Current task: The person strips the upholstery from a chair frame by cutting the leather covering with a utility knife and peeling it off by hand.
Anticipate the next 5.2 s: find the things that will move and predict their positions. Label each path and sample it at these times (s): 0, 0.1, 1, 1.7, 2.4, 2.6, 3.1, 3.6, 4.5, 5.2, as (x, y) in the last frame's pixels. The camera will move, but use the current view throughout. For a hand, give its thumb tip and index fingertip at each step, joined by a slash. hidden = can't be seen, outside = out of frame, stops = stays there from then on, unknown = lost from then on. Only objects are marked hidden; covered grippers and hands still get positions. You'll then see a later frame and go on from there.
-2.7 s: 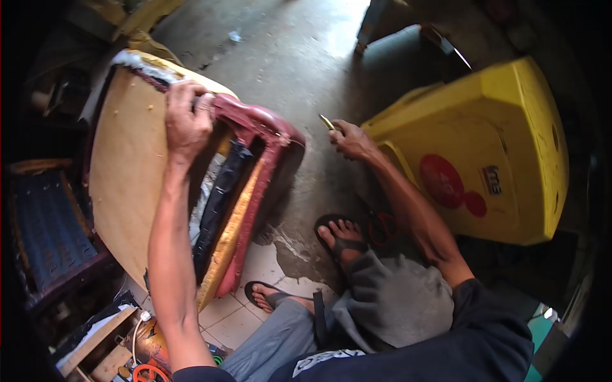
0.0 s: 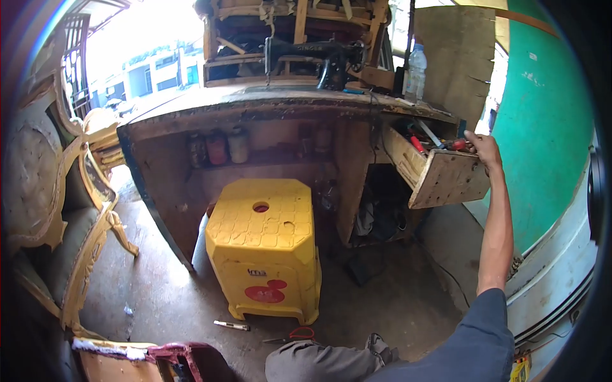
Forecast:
chair frame with plywood panel and maroon leather: (143, 363) (143, 363) outside outside outside outside outside outside outside outside
yellow utility knife: (232, 326) (232, 326) (232, 326) (232, 326) (232, 326) (232, 326) (232, 326) (232, 326) (237, 323) (162, 372)

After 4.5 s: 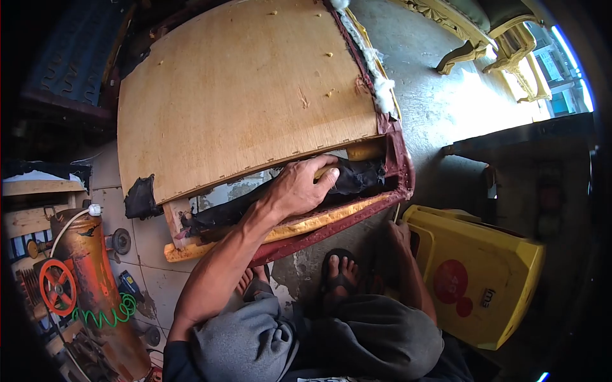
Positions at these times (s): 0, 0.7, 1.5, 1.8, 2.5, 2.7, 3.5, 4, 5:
chair frame with plywood panel and maroon leather: (263, 124) (250, 126) (252, 124) (256, 124) (240, 128) (221, 133) (200, 147) (207, 147) (206, 147)
yellow utility knife: (396, 216) (370, 151) (370, 152) (376, 152) hidden hidden (184, 211) stops
left hand: (336, 169)/(332, 159) (325, 163)/(333, 159) (327, 160)/(332, 155) (330, 160)/(331, 153) (325, 163)/(326, 162) (286, 187)/(287, 182) (200, 246)/(188, 229) (203, 248)/(197, 241) (194, 234)/(190, 231)
right hand: (392, 223)/(392, 222) (402, 162)/(380, 141) (390, 157)/(384, 151) (401, 149)/(402, 147) (390, 167)/(398, 164) (394, 165)/(398, 163) (210, 212)/(197, 205) (216, 204)/(205, 203) (207, 209)/(201, 207)

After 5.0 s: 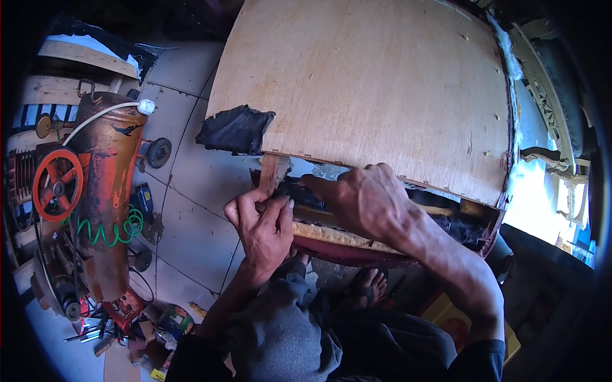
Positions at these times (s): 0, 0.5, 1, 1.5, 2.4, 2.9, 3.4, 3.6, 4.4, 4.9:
yellow utility knife: (302, 180) (322, 185) (329, 189) (352, 193) (374, 200) (339, 197) (409, 219) (434, 228) (507, 253) (497, 247)
left hand: (288, 202)/(285, 196) (285, 200)/(282, 198) (284, 200)/(281, 199) (285, 202)/(282, 200) (315, 187)/(321, 183) (318, 180)/(325, 175) (317, 174)/(320, 168) (301, 174)/(308, 168) (371, 172)/(354, 164) (232, 163)/(242, 162)
right hand: (332, 189)/(320, 180) (356, 194)/(336, 184) (366, 196)/(339, 183) (397, 201)/(373, 186) (399, 223)/(383, 195) (370, 216)/(352, 189) (428, 218)/(410, 196) (435, 221)/(425, 206) (500, 275)/(510, 253) (491, 264)/(501, 241)

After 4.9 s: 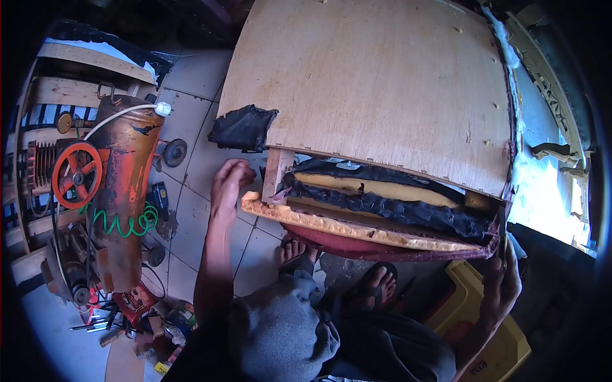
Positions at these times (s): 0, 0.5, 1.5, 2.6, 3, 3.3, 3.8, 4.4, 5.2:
chair frame with plywood panel and maroon leather: (373, 122) (372, 121) (373, 120) (458, 157) (490, 176) (489, 174) (462, 149) (542, 180) hidden
yellow utility knife: (503, 239) (503, 257) (507, 260) (517, 271) (487, 281) (481, 247) hidden hidden hidden
left hand: (242, 159)/(251, 159) (282, 163)/(297, 160) (289, 156)/(295, 154) (356, 216)/(359, 206) (455, 273)/(469, 247) (442, 259)/(453, 241) (446, 259)/(454, 245) unknown
right hand: (498, 258)/(507, 233) (496, 273)/(506, 251) (499, 279)/(509, 259) (514, 282)/(497, 282) (489, 285)/(477, 280) (479, 253)/(464, 249) (436, 221)/(434, 208) unknown

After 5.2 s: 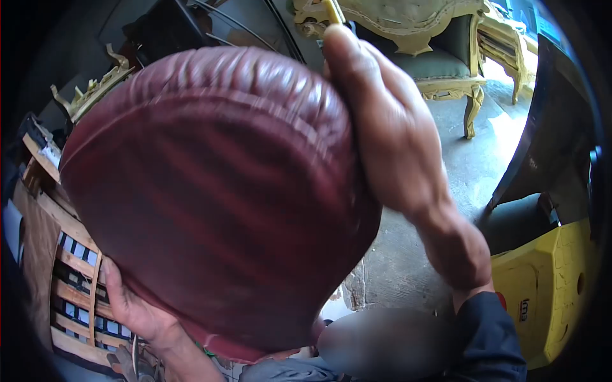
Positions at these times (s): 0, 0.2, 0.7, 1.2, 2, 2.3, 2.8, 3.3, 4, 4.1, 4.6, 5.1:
chair frame with plywood panel and maroon leather: (225, 201) (228, 192) (263, 161) (237, 198) (235, 176) (223, 169) (240, 155) (250, 146) (253, 140) (251, 141) (252, 139) (252, 136)
yellow utility knife: (334, 11) (333, 5) (377, 3) (394, 12) (382, 5) (294, 41) (275, 80) (290, 63) (288, 59) (279, 58) (288, 61) (305, 68)
left hand: (105, 261)/(113, 228) (184, 266)/(178, 230) (346, 181)/(317, 167) (284, 262)/(278, 257) (207, 158)/(201, 121) (219, 112)/(217, 85) (242, 71)/(249, 56) (254, 58)/(260, 46) (252, 54)/(259, 47) stops
right hand: (340, 33)/(322, 66) (314, 10)/(320, 28) (360, 10)/(367, 24) (386, 28)/(387, 42) (379, 17)/(382, 21) (298, 75)/(294, 69) (279, 92)/(293, 90) (293, 75)/(311, 73) (297, 74)/(310, 70) (289, 71)/(301, 65) (295, 77)/(308, 72) (307, 78)/(320, 73)

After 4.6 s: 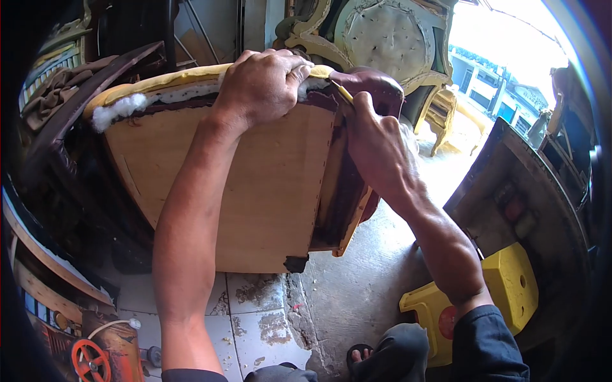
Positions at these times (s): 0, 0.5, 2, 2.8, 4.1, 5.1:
chair frame with plywood panel and maroon leather: (256, 167) (254, 162) hidden (250, 169) (287, 165) (310, 166)
yellow utility knife: (344, 94) (351, 108) (342, 92) (334, 74) (438, 54) (425, 101)
right hand: (349, 114)/(360, 114) (353, 119)/(363, 119) (350, 114)/(360, 111) (341, 87)/(342, 70) (407, 58)/(397, 56) (415, 103)/(416, 104)

